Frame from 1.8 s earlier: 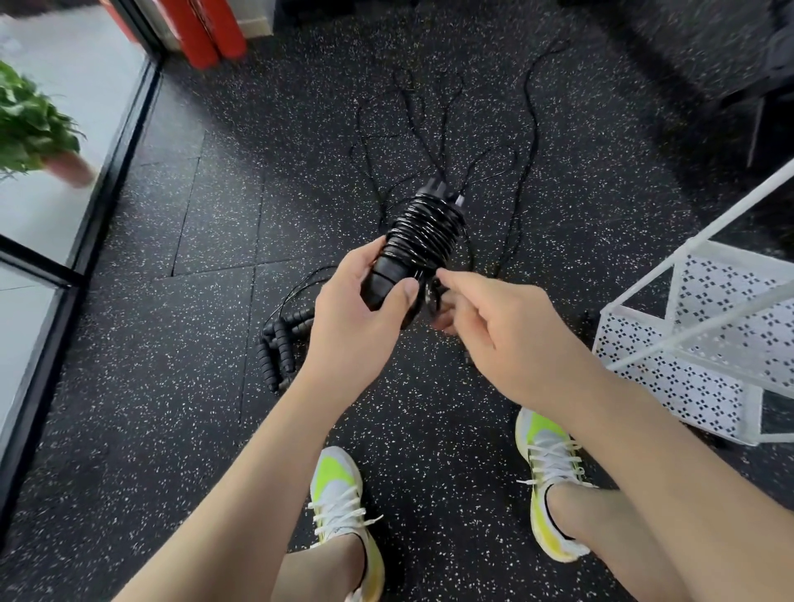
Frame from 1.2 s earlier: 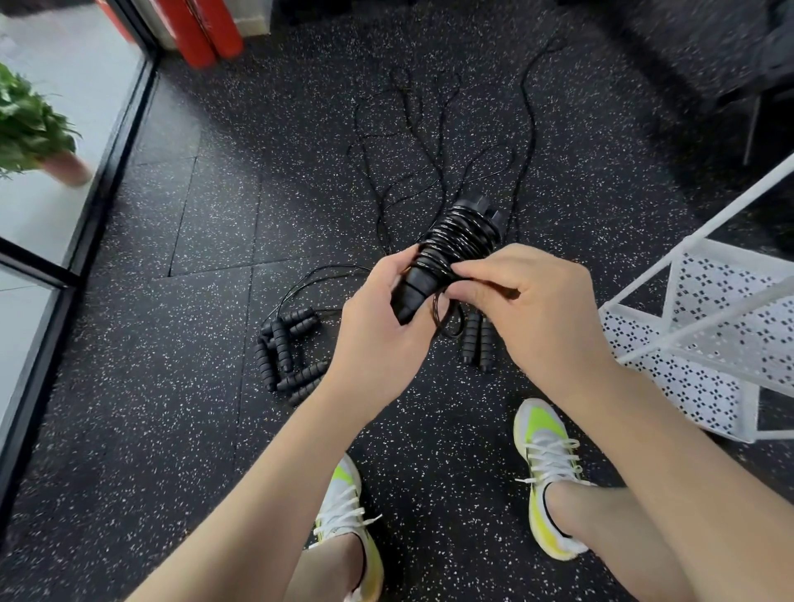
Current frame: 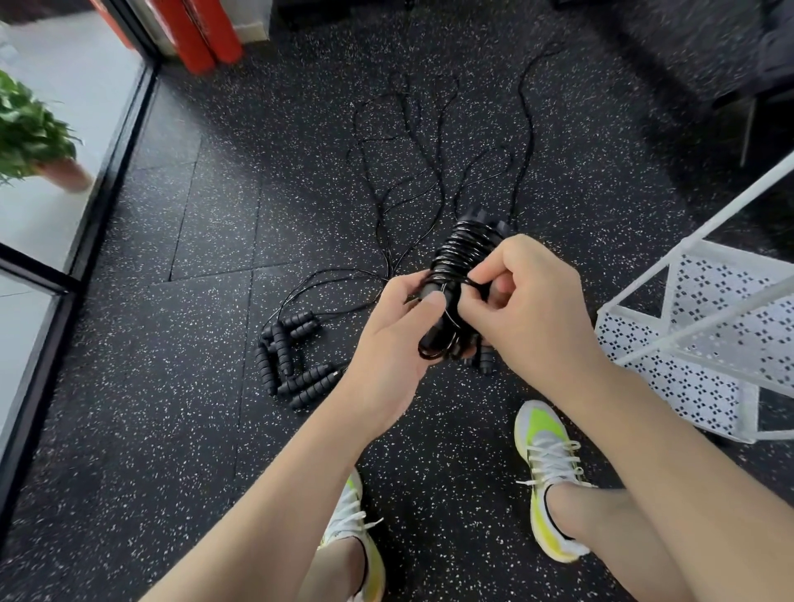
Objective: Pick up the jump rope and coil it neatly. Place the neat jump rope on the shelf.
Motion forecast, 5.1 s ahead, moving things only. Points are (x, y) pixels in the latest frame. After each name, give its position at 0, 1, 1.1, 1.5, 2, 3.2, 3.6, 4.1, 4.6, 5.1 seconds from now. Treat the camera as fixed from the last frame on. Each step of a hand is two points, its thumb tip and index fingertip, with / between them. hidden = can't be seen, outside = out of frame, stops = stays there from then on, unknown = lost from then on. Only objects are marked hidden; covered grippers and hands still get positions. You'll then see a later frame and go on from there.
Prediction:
black jump rope with foam handles: (459, 281) (456, 292) (458, 290) (468, 282) (465, 297) outside outside outside outside outside
left hand: (440, 301)/(444, 285) (443, 310)/(439, 288) (443, 308)/(438, 286) (437, 300)/(457, 282) (442, 318)/(457, 292) outside/(767, 294) outside outside outside (785, 324)/outside
right hand: (466, 291)/(481, 287) (462, 296)/(454, 285) (463, 297)/(455, 290) (492, 268)/(497, 270) (483, 270)/(479, 271) outside outside outside outside outside

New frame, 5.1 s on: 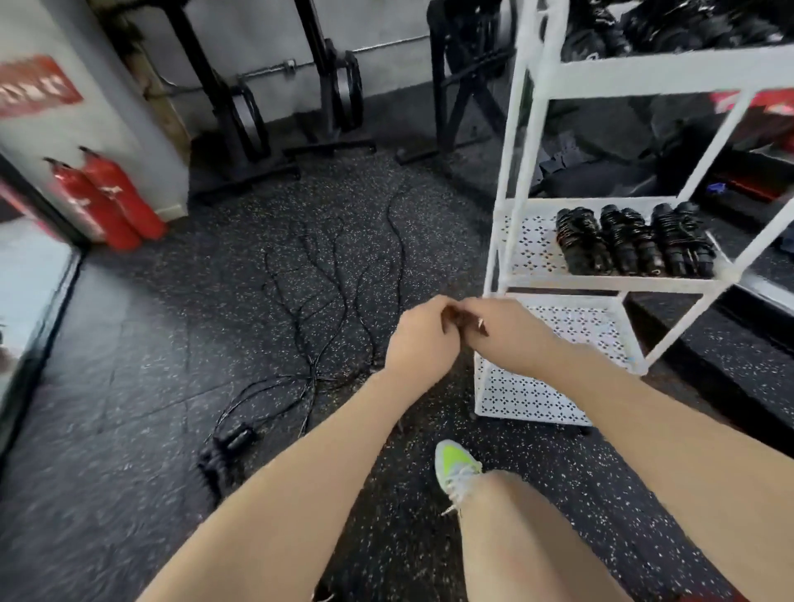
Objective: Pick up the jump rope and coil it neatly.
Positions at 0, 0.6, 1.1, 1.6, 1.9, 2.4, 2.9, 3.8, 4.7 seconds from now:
black jump rope with foam handles: (253, 488) (253, 488) (253, 488) (253, 488) (250, 491) (281, 475) (279, 438) (273, 391) (285, 374)
left hand: (442, 323)/(460, 310) (280, 442)/(285, 428) (263, 485)/(259, 471) (275, 483)/(261, 461) (273, 487)/(260, 467) (304, 471)/(291, 458) (296, 435)/(281, 413) (298, 378)/(285, 361) (299, 381)/(283, 373)
right hand: (470, 327)/(454, 325) (330, 434)/(332, 431) (299, 465)/(299, 462) (304, 470)/(302, 467) (302, 474)/(300, 470) (316, 445)/(300, 421) (322, 402)/(312, 404) (275, 359)/(300, 378) (313, 312)/(314, 339)

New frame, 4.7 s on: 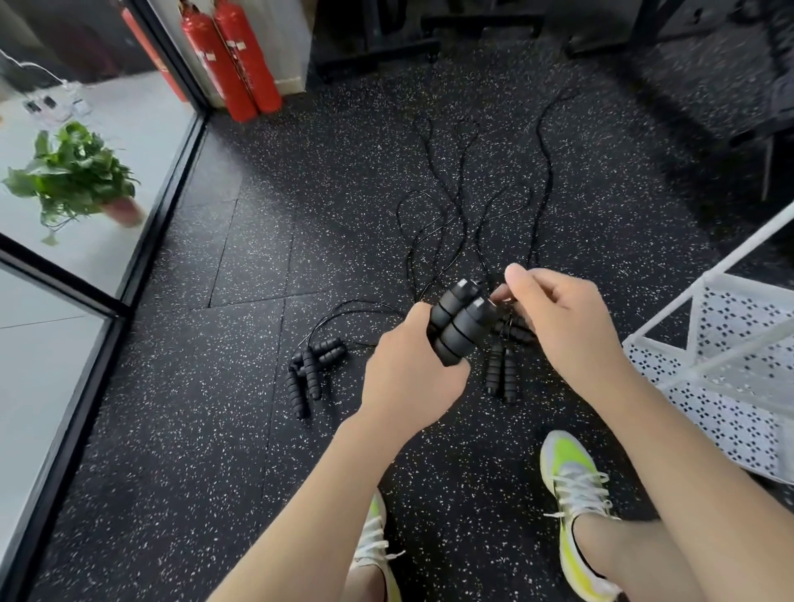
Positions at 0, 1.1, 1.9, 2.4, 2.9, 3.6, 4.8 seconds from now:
black jump rope with foam handles: (444, 341) (414, 293) (460, 356) (436, 345) (439, 328) (411, 345) (435, 334)
left hand: (457, 354)/(439, 339) (448, 284)/(441, 269) (481, 388)/(471, 323) (435, 357)/(435, 329) (447, 342)/(433, 327) (395, 354)/(395, 336) (430, 340)/(432, 316)
right hand: (512, 263)/(498, 303) (486, 281)/(444, 324) (494, 297)/(515, 343) (484, 321)/(474, 305) (479, 302)/(478, 306) (450, 372)/(446, 366) (470, 322)/(469, 353)

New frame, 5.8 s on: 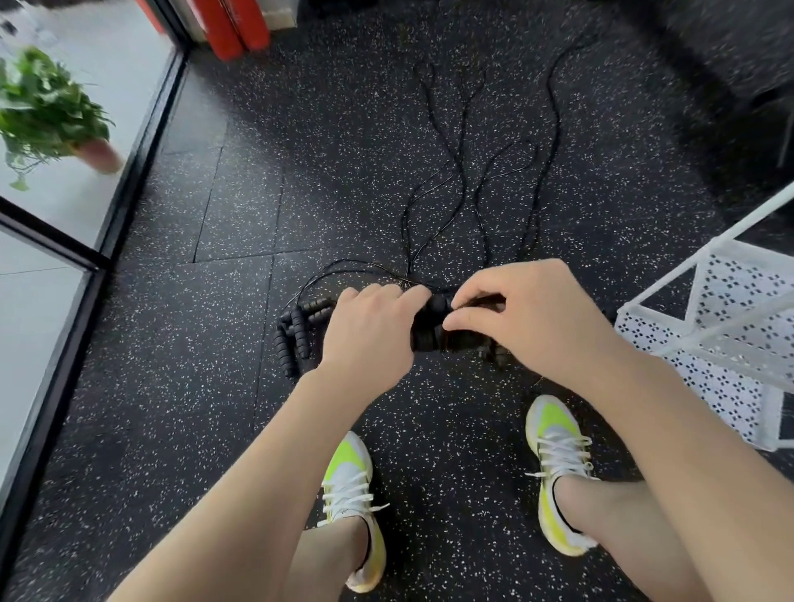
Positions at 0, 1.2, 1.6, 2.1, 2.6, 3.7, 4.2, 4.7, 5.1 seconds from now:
black jump rope with foam handles: (424, 323) (429, 267) (412, 274) (422, 302) (469, 340) (443, 263) (421, 273) (448, 320) (478, 335)
left hand: (405, 326)/(420, 296) (420, 279)/(423, 241) (399, 291)/(393, 266) (403, 324)/(401, 292) (445, 337)/(464, 313) (438, 300)/(421, 258) (416, 307)/(418, 251) (427, 334)/(443, 289) (447, 343)/(480, 303)
right hand: (446, 317)/(453, 311) (465, 270)/(452, 310) (446, 308)/(447, 348) (453, 336)/(468, 358) (488, 308)/(493, 293) (448, 282)/(465, 319) (460, 309)/(456, 317) (467, 316)/(473, 303) (496, 297)/(497, 287)

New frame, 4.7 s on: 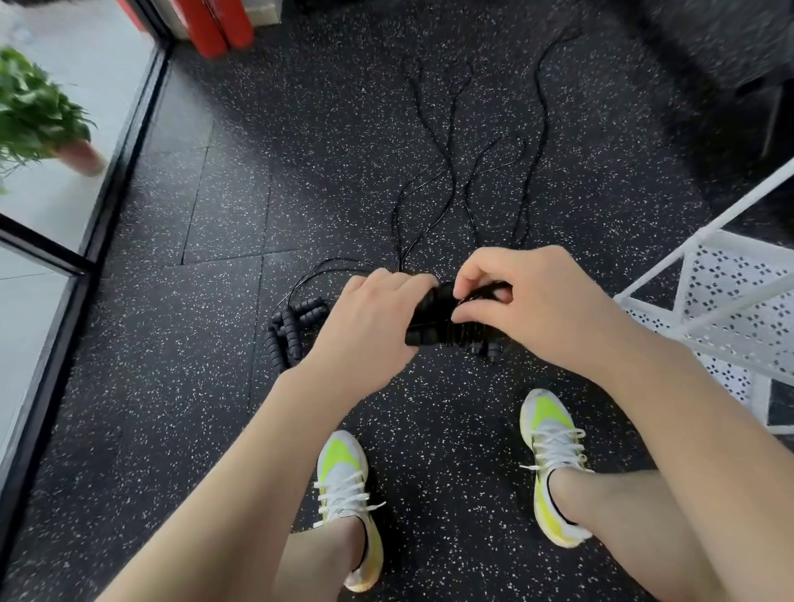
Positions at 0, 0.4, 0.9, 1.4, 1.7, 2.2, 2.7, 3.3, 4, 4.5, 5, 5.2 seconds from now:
black jump rope with foam handles: (437, 318) (466, 332) (467, 256) (426, 254) (414, 280) (456, 328) (476, 331) (427, 248) (439, 312) (474, 337) (479, 322) (482, 261)
left hand: (417, 332)/(431, 286) (436, 341)/(468, 299) (459, 310)/(446, 230) (429, 293)/(413, 266) (409, 313)/(401, 285) (425, 341)/(444, 316) (447, 363)/(471, 289) (431, 293)/(417, 253) (427, 342)/(431, 287) (444, 367)/(469, 296) (447, 361)/(464, 279) (464, 331)/(450, 241)
right hand: (455, 313)/(460, 300) (484, 293)/(484, 283) (477, 276)/(470, 291) (454, 294)/(454, 314) (450, 308)/(431, 288) (473, 291)/(471, 297) (476, 279)/(473, 286) (445, 287)/(451, 327) (443, 312)/(436, 306) (481, 293)/(474, 291) (478, 276)/(463, 280) (476, 292)/(472, 305)

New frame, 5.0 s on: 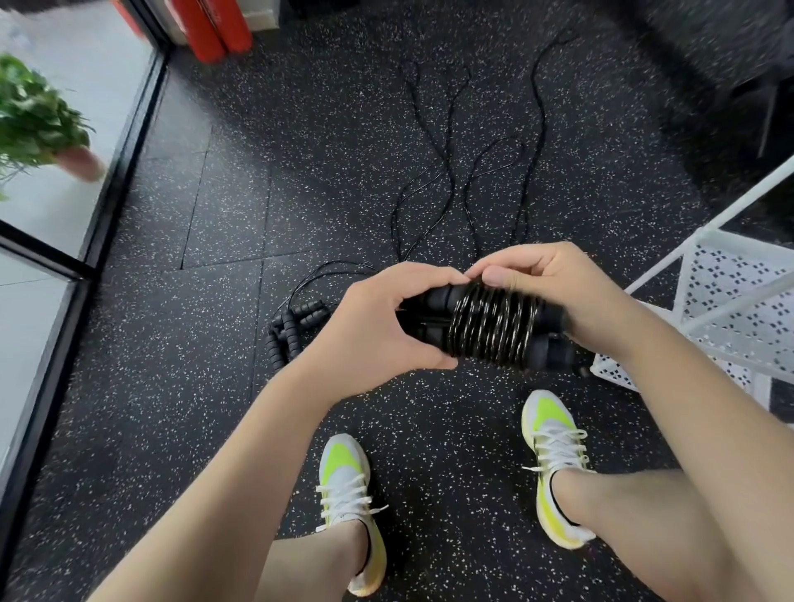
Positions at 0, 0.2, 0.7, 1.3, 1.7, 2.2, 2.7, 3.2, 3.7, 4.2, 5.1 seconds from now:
black jump rope with foam handles: (481, 324) (483, 263) (444, 252) (456, 258) (473, 259) (440, 248) (446, 250) (452, 250) (449, 249) (440, 246) (445, 250)
left hand: (450, 363)/(465, 281) (466, 333)/(452, 244) (425, 289)/(407, 224) (436, 313)/(431, 244) (456, 321)/(457, 262) (449, 295)/(411, 234) (446, 274)/(420, 229) (457, 281)/(453, 242) (444, 263)/(448, 253) (426, 262)/(440, 262) (424, 267)/(437, 265)
right hand: (479, 279)/(465, 283) (478, 295)/(474, 307) (426, 282)/(445, 314) (432, 286)/(448, 315) (440, 268)/(431, 300) (445, 303)/(427, 289) (463, 277)/(458, 267) (472, 279)/(449, 254) (475, 255)/(470, 240) (465, 258)/(460, 238) (468, 259)/(464, 242)

